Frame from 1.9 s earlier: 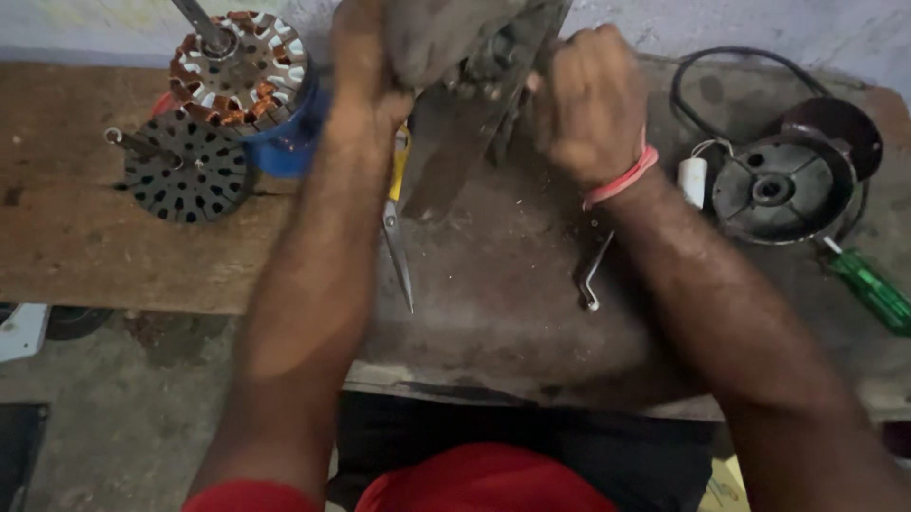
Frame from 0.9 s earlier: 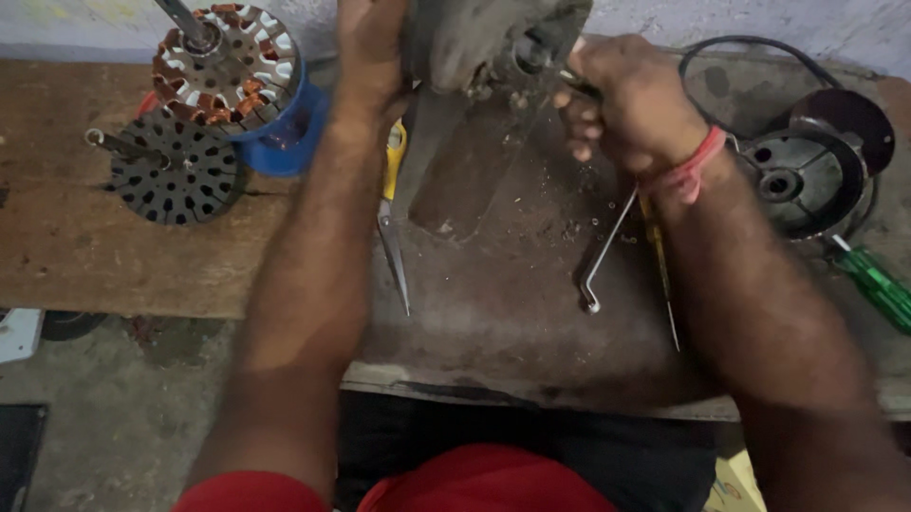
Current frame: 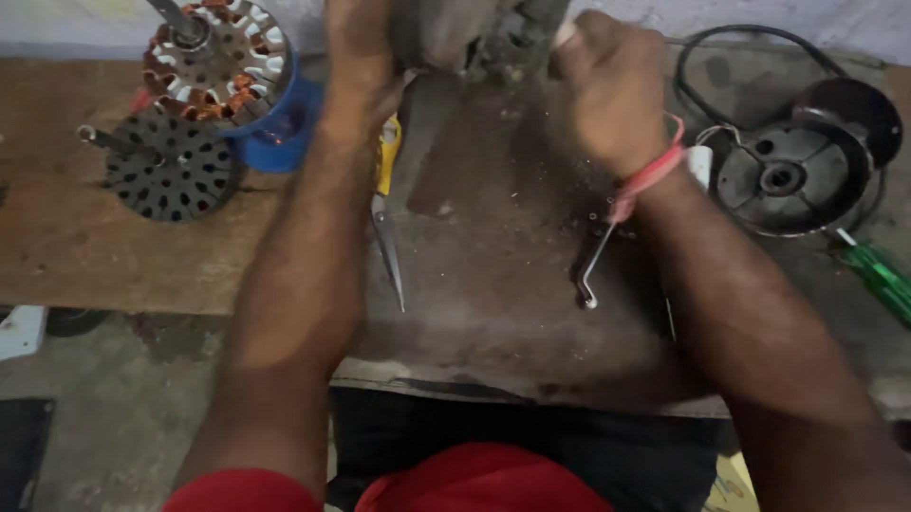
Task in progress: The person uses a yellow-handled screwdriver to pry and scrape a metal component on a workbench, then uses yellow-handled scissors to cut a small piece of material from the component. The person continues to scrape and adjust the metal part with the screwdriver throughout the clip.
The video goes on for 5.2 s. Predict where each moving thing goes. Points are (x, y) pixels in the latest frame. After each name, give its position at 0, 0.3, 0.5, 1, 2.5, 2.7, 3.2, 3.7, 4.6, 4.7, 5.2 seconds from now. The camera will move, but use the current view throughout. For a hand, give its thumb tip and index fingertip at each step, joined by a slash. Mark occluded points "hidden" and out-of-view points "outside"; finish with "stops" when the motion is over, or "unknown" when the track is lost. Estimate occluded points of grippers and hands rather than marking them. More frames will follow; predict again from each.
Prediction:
small piece of green-backed sandpaper: (565, 58) (562, 50) hidden hidden hidden (565, 41) (560, 38) (569, 36) (587, 32) (588, 24) (590, 44)
right hand: (558, 31)/(566, 54) (539, 64)/(573, 53) (542, 49)/(579, 67) (546, 62)/(570, 44) (562, 47)/(568, 79) (546, 66)/(578, 52) (545, 62)/(583, 63) (632, 1)/(607, 33) (621, 28)/(615, 19) (623, 26)/(609, 19) (597, 28)/(590, 21)

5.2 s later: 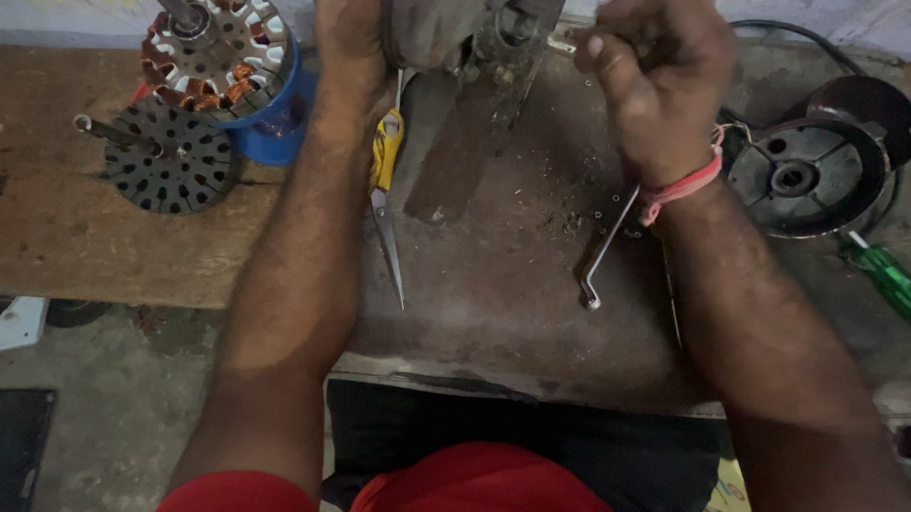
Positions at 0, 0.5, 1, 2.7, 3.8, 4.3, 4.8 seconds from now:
small piece of green-backed sandpaper: (601, 43) (589, 56) (588, 54) hidden (588, 82) (588, 67) (577, 82)
right hand: (608, 26)/(601, 19) (556, 62)/(574, 53) (561, 53)/(573, 45) (552, 77)/(563, 75) (557, 62)/(579, 73) (561, 48)/(575, 60) (565, 45)/(570, 52)

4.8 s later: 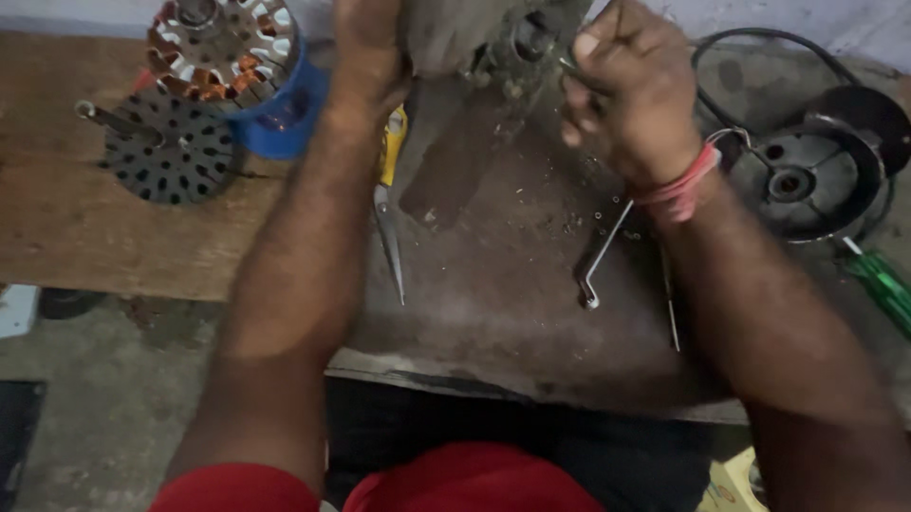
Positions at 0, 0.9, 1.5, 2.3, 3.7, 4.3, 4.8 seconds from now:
small piece of green-backed sandpaper: (589, 80) (606, 65) (611, 40) hidden hidden (588, 84) (594, 80)
right hand: (579, 43)/(584, 50) (573, 51)/(583, 53) (600, 46)/(626, 28) (565, 62)/(584, 60) (556, 80)/(578, 80) (565, 52)/(573, 50) (553, 66)/(583, 76)

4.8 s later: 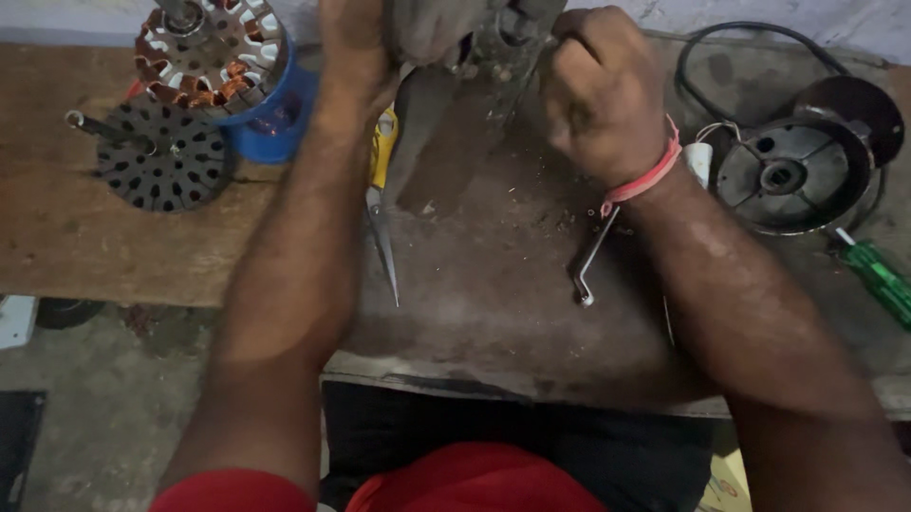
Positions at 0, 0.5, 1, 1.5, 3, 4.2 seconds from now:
dusty metal fan motor with blades: (470, 28) (473, 29) (471, 30) (488, 32) (470, 56) (523, 29)
left hand: outside outside outside/(397, 0) outside/(394, 14) outside (498, 62)/outside
right hand: (540, 65)/(570, 74) (554, 56)/(578, 68) (564, 49)/(570, 61) (582, 29)/(579, 40) (554, 73)/(571, 71) (584, 62)/(593, 35)

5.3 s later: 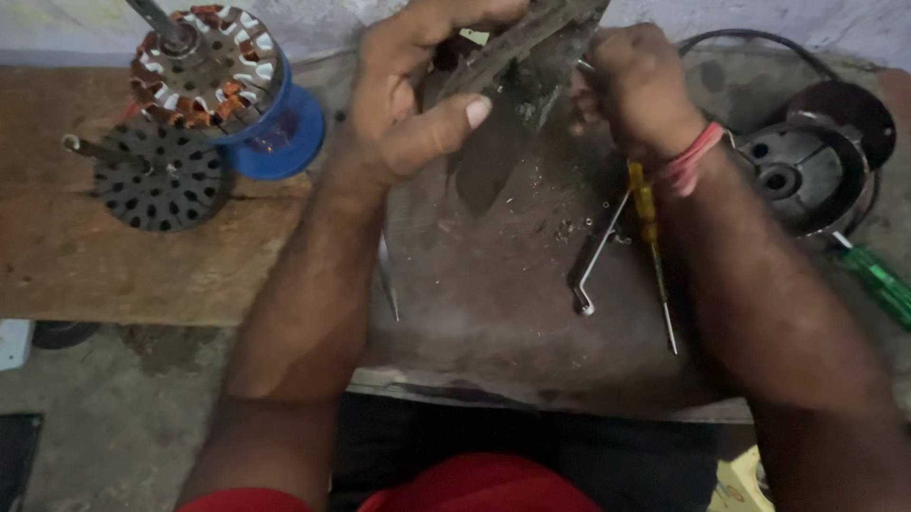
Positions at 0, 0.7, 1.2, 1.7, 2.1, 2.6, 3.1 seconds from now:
dusty metal fan motor with blades: (512, 57) (504, 46) (503, 43) (497, 44) (494, 45) (484, 46) (503, 52)
small piece of green-backed sandpaper: hidden hidden hidden (599, 75) (614, 65) (632, 52) (651, 40)
left hand: (462, 110)/(484, 17) (456, 100)/(441, 18) (441, 81)/(431, 11) (445, 82)/outside (435, 76)/(454, 20) (432, 72)/(451, 2) (447, 89)/(455, 35)
right hand: (593, 29)/(598, 46) (578, 55)/(594, 65) (593, 28)/(585, 67) (588, 19)/(579, 70) (572, 57)/(600, 13) (560, 63)/(578, 20) outside/(647, 0)

